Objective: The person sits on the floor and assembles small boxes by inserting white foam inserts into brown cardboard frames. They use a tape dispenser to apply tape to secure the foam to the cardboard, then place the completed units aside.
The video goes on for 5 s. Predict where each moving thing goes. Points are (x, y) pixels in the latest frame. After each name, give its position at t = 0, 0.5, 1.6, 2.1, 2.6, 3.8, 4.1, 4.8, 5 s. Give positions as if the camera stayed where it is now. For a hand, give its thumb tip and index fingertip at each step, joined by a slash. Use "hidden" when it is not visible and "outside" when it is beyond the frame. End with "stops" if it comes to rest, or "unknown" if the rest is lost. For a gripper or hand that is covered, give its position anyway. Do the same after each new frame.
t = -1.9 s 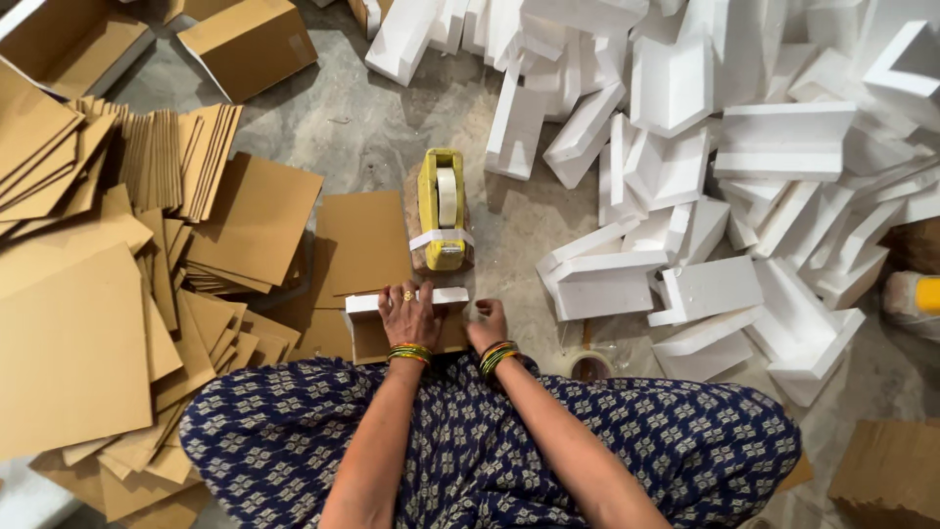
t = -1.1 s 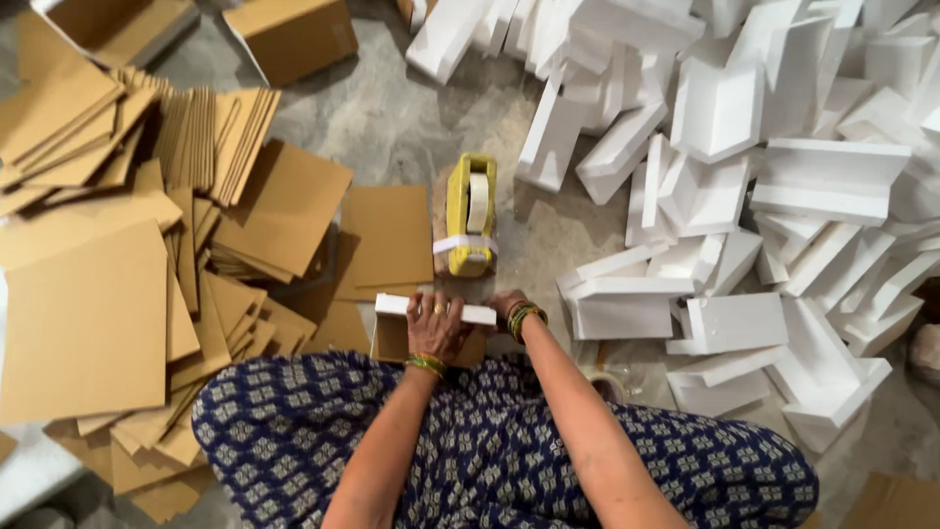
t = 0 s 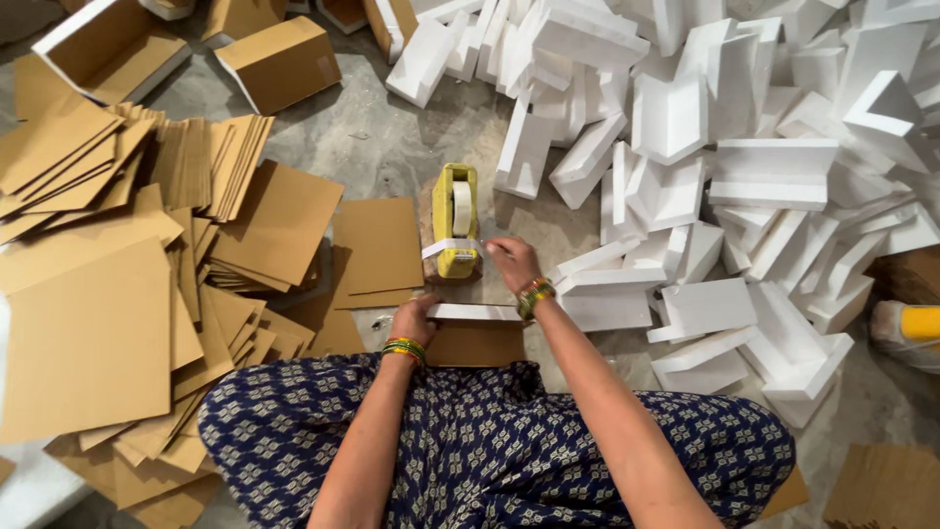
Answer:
foam corner piece with cardboard covering: (474, 332) (481, 330) (482, 338) (483, 332) (481, 333) (492, 336) (497, 339) (510, 339) (518, 345)
left hand: (436, 322)/(441, 300) (436, 320)/(442, 297) (449, 330)/(449, 305) (446, 328)/(449, 302) (448, 328)/(451, 304) (461, 330)/(459, 308) (464, 337)/(458, 318) (469, 345)/(475, 337) (477, 354)/(485, 343)
right hand: (493, 252)/(494, 248) (455, 326)/(453, 316) (463, 284)/(467, 283) (457, 313)/(459, 303) (455, 265)/(457, 271) (454, 266)/(456, 273) (460, 282)/(461, 285) (474, 317)/(475, 304) (483, 316)/(482, 306)

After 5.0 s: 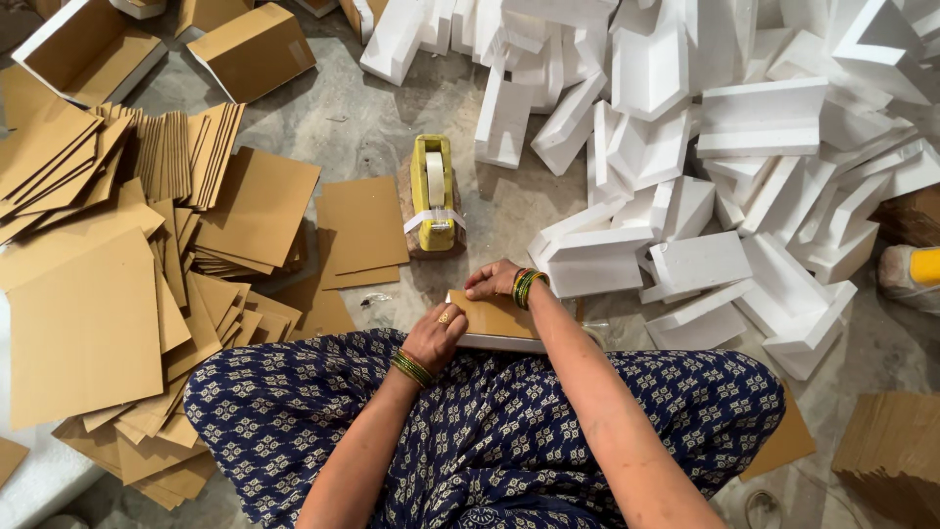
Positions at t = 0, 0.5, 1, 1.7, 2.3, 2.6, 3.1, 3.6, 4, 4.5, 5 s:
foam corner piece with cardboard covering: (502, 320) (510, 326) (511, 329) (466, 268) (412, 302) (417, 311) stops
left hand: (456, 330)/(463, 319) (461, 330)/(471, 322) (463, 332)/(472, 323) (445, 285)/(412, 258) (431, 284)/(430, 272) (433, 301)/(439, 289) (429, 292)/(438, 277) (448, 308)/(433, 287) (445, 308)/(434, 286) (444, 308)/(436, 275) (447, 304)/(446, 280)
right hand: (469, 294)/(469, 284) (488, 285)/(485, 284) (492, 292)/(487, 293) (464, 310)/(475, 222) (498, 258)/(499, 241) (446, 220)/(445, 223) (452, 331)/(451, 321) (448, 321)/(455, 317) (464, 318)/(475, 308) (434, 267)/(443, 273) (454, 281)/(454, 281)

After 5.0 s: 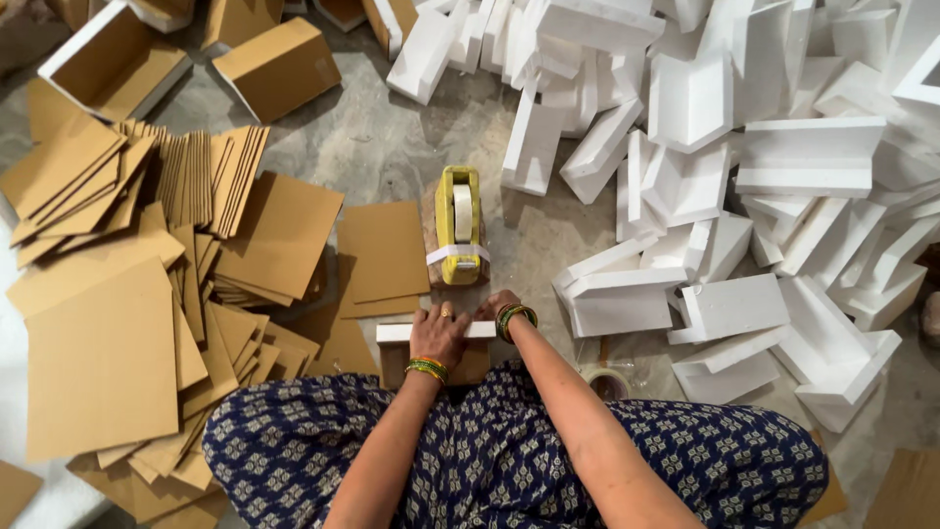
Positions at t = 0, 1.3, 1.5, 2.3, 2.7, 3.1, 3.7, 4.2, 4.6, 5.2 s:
foam corner piece with cardboard covering: (435, 350) (480, 349) (483, 346) (492, 346) (490, 348) (491, 352) (494, 363) stops
left hand: (467, 346)/(466, 320) (443, 344)/(444, 321) (441, 344)/(443, 321) (452, 346)/(451, 320) (448, 348)/(450, 320) (459, 352)/(458, 327) (464, 363)/(458, 340) (460, 362)/(462, 353) (468, 381)/(473, 372) (461, 374)/(473, 351)
right hand: (473, 315)/(473, 315) (465, 260)/(468, 256) (461, 324)/(462, 316) (460, 361)/(467, 356) (465, 298)/(468, 296) (463, 282)/(459, 287) (464, 304)/(464, 308) (477, 329)/(476, 326) (485, 330)/(485, 322) (492, 309)/(486, 305)

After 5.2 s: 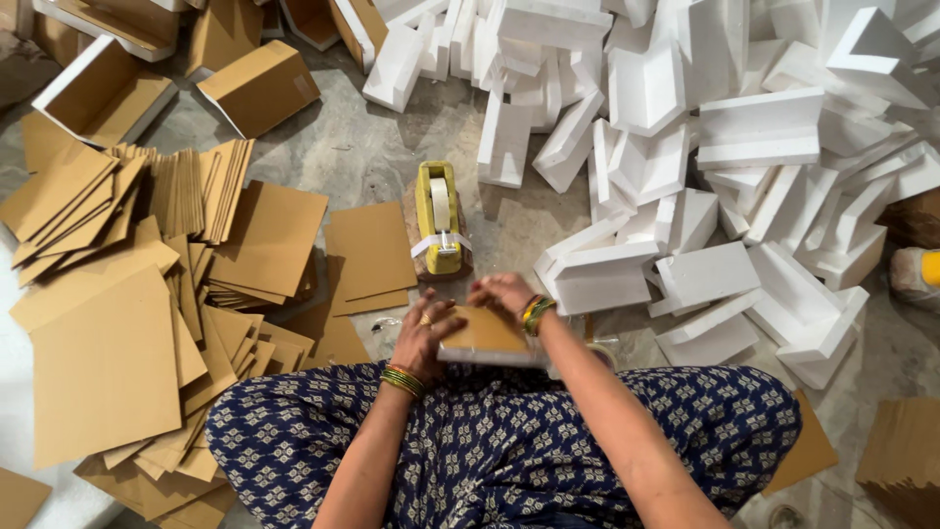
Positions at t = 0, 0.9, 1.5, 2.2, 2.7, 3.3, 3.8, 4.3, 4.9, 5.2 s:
foam corner piece with cardboard covering: (488, 334) (465, 299) (485, 332) hidden hidden hidden hidden hidden hidden hidden
white L-shaped foam piece: (602, 276) (602, 276) (602, 276) (602, 276) (543, 289) (445, 333) (444, 315) (443, 301) (442, 315) (467, 324)
small creased cardboard sheet: (269, 241) (269, 241) (269, 241) (266, 237) (265, 243) (416, 323) (442, 319) (441, 324) (442, 335) (456, 348)
small flat cardboard sheet: hidden hidden hidden hidden (303, 234) (330, 237) stops
left hand: (452, 345)/(462, 322) (411, 295)/(413, 289) (396, 300)/(366, 274) (317, 270)/(280, 254) (232, 255)/(236, 259) (376, 310)/(374, 297) (407, 330)/(386, 296) (405, 319)/(390, 292) (408, 314)/(394, 287) (249, 348)/(158, 313)
right hand: (480, 286)/(475, 285) (513, 274)/(509, 264) (517, 281)/(530, 282) (556, 240)/(554, 225) (541, 275)/(539, 261) (468, 314)/(469, 287) (484, 314)/(496, 305) (482, 305)/(492, 271) (470, 303)/(460, 292) (475, 324)/(465, 306)

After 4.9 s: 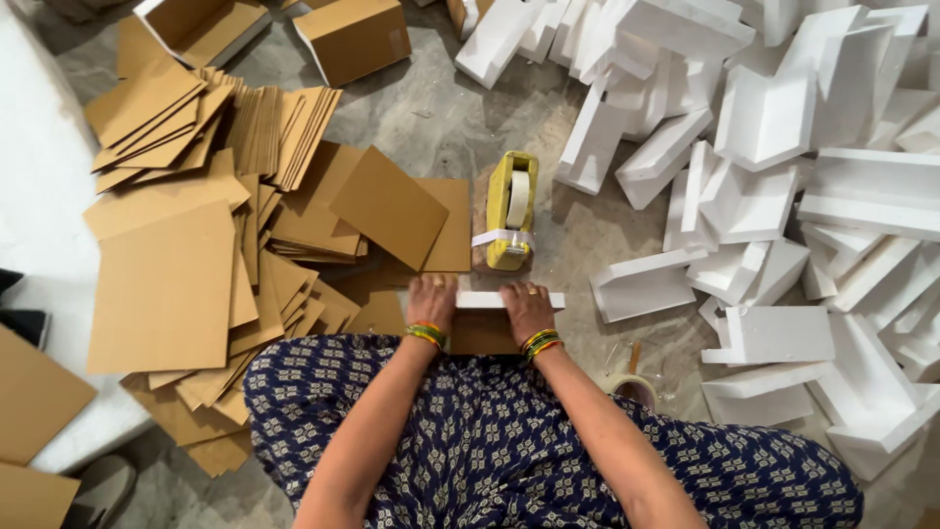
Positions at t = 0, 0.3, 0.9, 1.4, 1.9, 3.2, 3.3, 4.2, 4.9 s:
white L-shaped foam piece: (485, 312) (509, 327) (512, 325) (541, 305) (514, 360) (511, 327) (514, 321) (509, 299) (488, 302)
small creased cardboard sheet: (482, 332) (494, 350) (497, 349) (545, 331) (528, 389) (512, 353) (515, 344) (508, 319) (485, 329)
large creased cardboard sheet: (163, 288) (163, 288) (156, 294) (351, 251) (500, 316) (469, 350) (462, 338) (506, 331) (485, 320)
left hand: (450, 303)/(441, 273) (292, 310)/(211, 260) (192, 370)/(168, 320) (239, 276)/(249, 259) (475, 299)/(479, 310) (475, 343)/(484, 316) (471, 337)/(477, 315) (472, 317)/(473, 302) (460, 300)/(452, 286)
right hand: (514, 304)/(506, 290) (516, 326)/(510, 306) (528, 327)/(519, 304) (564, 310)/(578, 281) (547, 357)/(541, 325) (531, 345)/(545, 289) (534, 335)/(568, 268) (537, 314)/(541, 297) (521, 322)/(529, 301)

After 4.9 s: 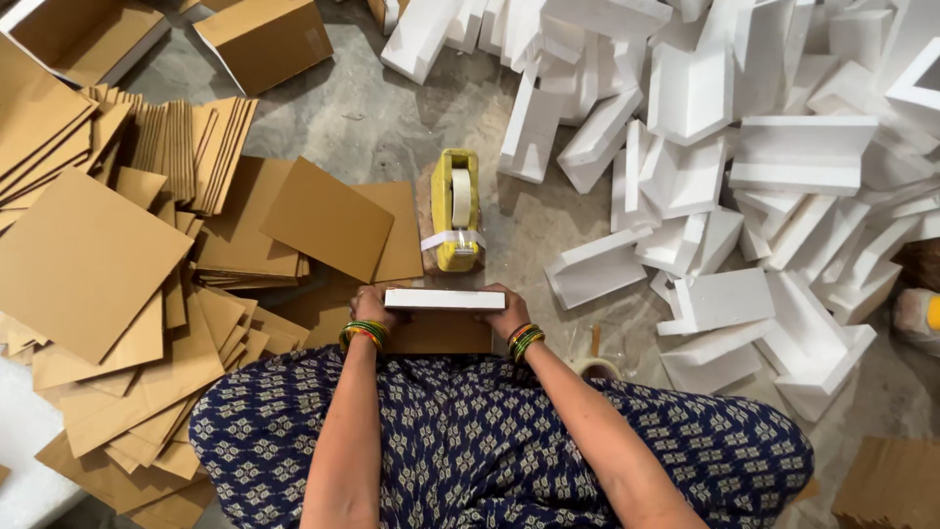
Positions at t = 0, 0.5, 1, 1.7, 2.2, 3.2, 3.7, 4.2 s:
white L-shaped foam piece: (444, 303) (439, 311) (430, 308) (425, 307) (426, 310) stops
small creased cardboard sheet: (444, 331) (441, 340) (437, 338) stops
large creased cardboard sheet: (444, 320) (439, 327) (431, 323) (424, 319) (426, 322) stops
left hand: (416, 304)/(406, 289) (387, 282)/(392, 291) (458, 313)/(453, 278) (449, 316)/(452, 289) (454, 318)/(453, 290) (456, 326)/(444, 295) (459, 324)/(446, 299) (449, 319)/(447, 296)
right hand: (480, 318)/(485, 297) (464, 317)/(473, 292) (459, 312)/(467, 281) (471, 257)/(472, 254) (461, 335)/(464, 329) (466, 274)/(467, 272) (467, 296)/(473, 293) (470, 322)/(470, 302)

